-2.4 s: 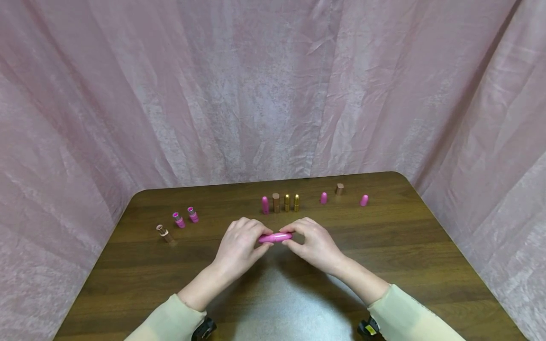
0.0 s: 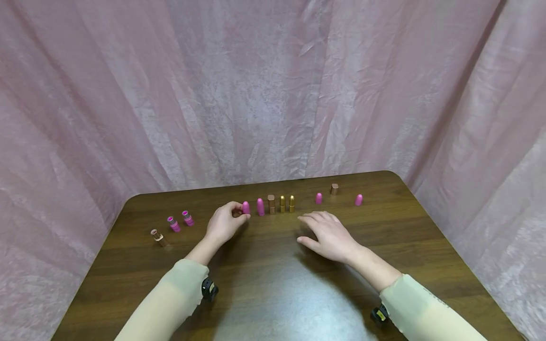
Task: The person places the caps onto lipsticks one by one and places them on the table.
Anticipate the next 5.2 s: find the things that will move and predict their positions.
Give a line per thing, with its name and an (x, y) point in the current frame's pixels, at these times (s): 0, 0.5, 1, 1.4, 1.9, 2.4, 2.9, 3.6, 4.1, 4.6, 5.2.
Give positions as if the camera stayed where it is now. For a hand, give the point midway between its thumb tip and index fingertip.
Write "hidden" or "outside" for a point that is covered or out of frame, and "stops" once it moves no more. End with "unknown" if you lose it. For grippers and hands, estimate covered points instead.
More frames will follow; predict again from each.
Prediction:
pink lipstick cap: (359, 200) (359, 200) (359, 200) (359, 200) (359, 200) (359, 200) (358, 199) (358, 199) (354, 200) (344, 212) (307, 235)
left hand: (245, 212) (249, 210) (249, 210) (239, 200) (255, 201) (298, 236) (317, 257) (338, 242) (326, 245) (288, 239) (203, 211)
right hand: (296, 227) (301, 225) (304, 228) (307, 227) (329, 212) (353, 196) (356, 196) (355, 199) (352, 201) (340, 213) (304, 236)

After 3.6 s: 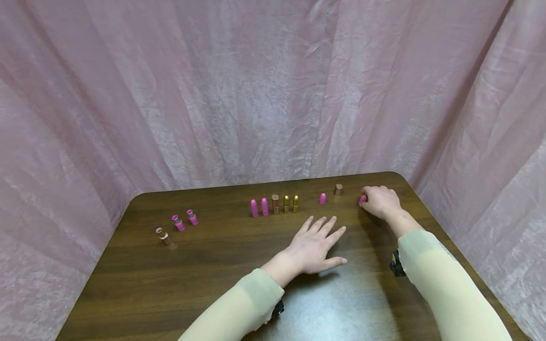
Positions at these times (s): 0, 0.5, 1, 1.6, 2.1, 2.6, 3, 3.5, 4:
pink lipstick cap: (363, 200) (359, 201) (349, 212) (312, 235) (292, 245) (294, 247) (304, 244) (315, 241) (318, 241)
pink lipstick base: (192, 218) (192, 218) (192, 218) (191, 216) (191, 215) (193, 219) (211, 219) (253, 245) (257, 246)
left hand: (343, 242) (331, 245) (292, 239) (207, 211) (193, 214) (193, 219) (210, 223) (249, 247) (255, 250)
right hand: (360, 199) (356, 202) (345, 214) (309, 237) (289, 247) (290, 249) (300, 246) (312, 242) (313, 242)

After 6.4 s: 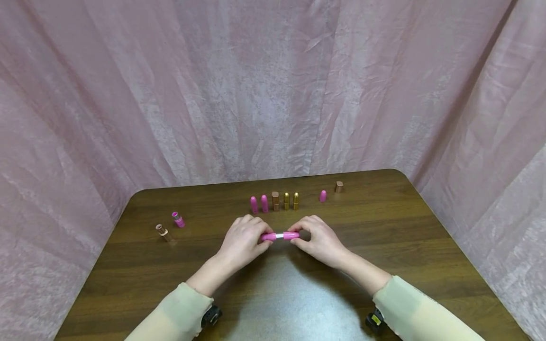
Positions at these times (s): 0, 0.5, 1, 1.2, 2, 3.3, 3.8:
pink lipstick cap: (291, 235) (288, 237) (287, 237) (287, 238) (263, 226) (241, 203) (241, 203)
pink lipstick base: (270, 237) (272, 238) (272, 239) (272, 239) (254, 232) (243, 210) (243, 211)
left hand: (269, 238) (273, 240) (273, 239) (273, 239) (256, 233) (241, 209) (234, 202)
right hand: (287, 237) (284, 238) (283, 239) (283, 239) (288, 232) (313, 235) (316, 233)

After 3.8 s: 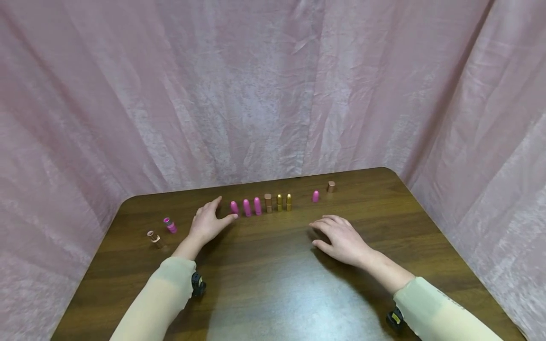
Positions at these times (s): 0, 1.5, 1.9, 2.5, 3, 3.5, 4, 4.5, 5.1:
pink lipstick cap: (316, 196) (316, 196) (314, 195) (317, 197) (323, 207) (312, 218) (292, 237) (300, 237) (305, 236)
pink lipstick base: (170, 226) (170, 226) (170, 226) (170, 226) (170, 226) (170, 226) (169, 225) (178, 220) (237, 244)
left hand: (226, 205) (302, 244) unknown
right hand: (309, 233) (315, 194) (313, 197) (316, 197) (322, 208) (312, 219) (292, 237) (298, 238) (303, 237)

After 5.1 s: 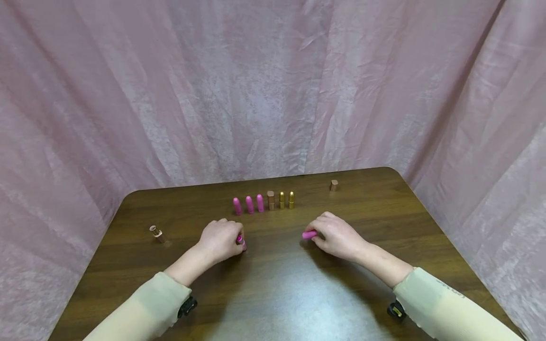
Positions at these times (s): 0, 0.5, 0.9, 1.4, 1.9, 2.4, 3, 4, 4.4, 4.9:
pink lipstick cap: (310, 234) (311, 236) (313, 236) (312, 234) (298, 237) (288, 240) (282, 243) (283, 245) (281, 247) (269, 241)
pink lipstick base: (241, 241) (244, 243) (242, 243) (244, 242) (257, 242) (264, 243) (264, 245) (268, 246) (266, 249) (257, 245)
left hand: (238, 244) (243, 247) (241, 245) (245, 243) (256, 244) (263, 245) (268, 246) (271, 246) (271, 249) (260, 245)
right hand: (306, 235) (308, 237) (311, 237) (309, 235) (295, 237) (284, 241) (278, 244) (279, 246) (278, 246) (272, 241)

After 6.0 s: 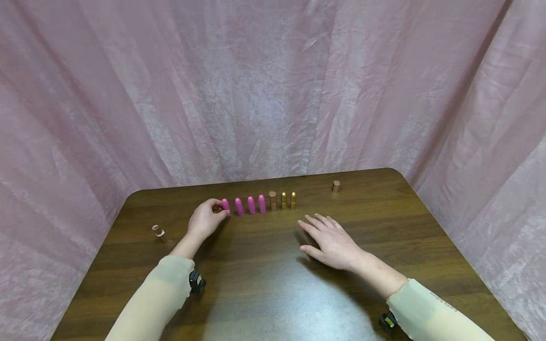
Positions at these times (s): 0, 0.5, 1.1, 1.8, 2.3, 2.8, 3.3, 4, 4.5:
bronze lipstick cap: (336, 186) (336, 186) (336, 186) (336, 186) (336, 187) (338, 205) (338, 205) (336, 212) (327, 229)
left hand: (224, 208) (226, 210) (237, 194) unknown
right hand: (298, 233) (305, 233) (320, 218) (336, 189) (334, 186) (338, 205) (334, 207) (333, 214) (324, 229)

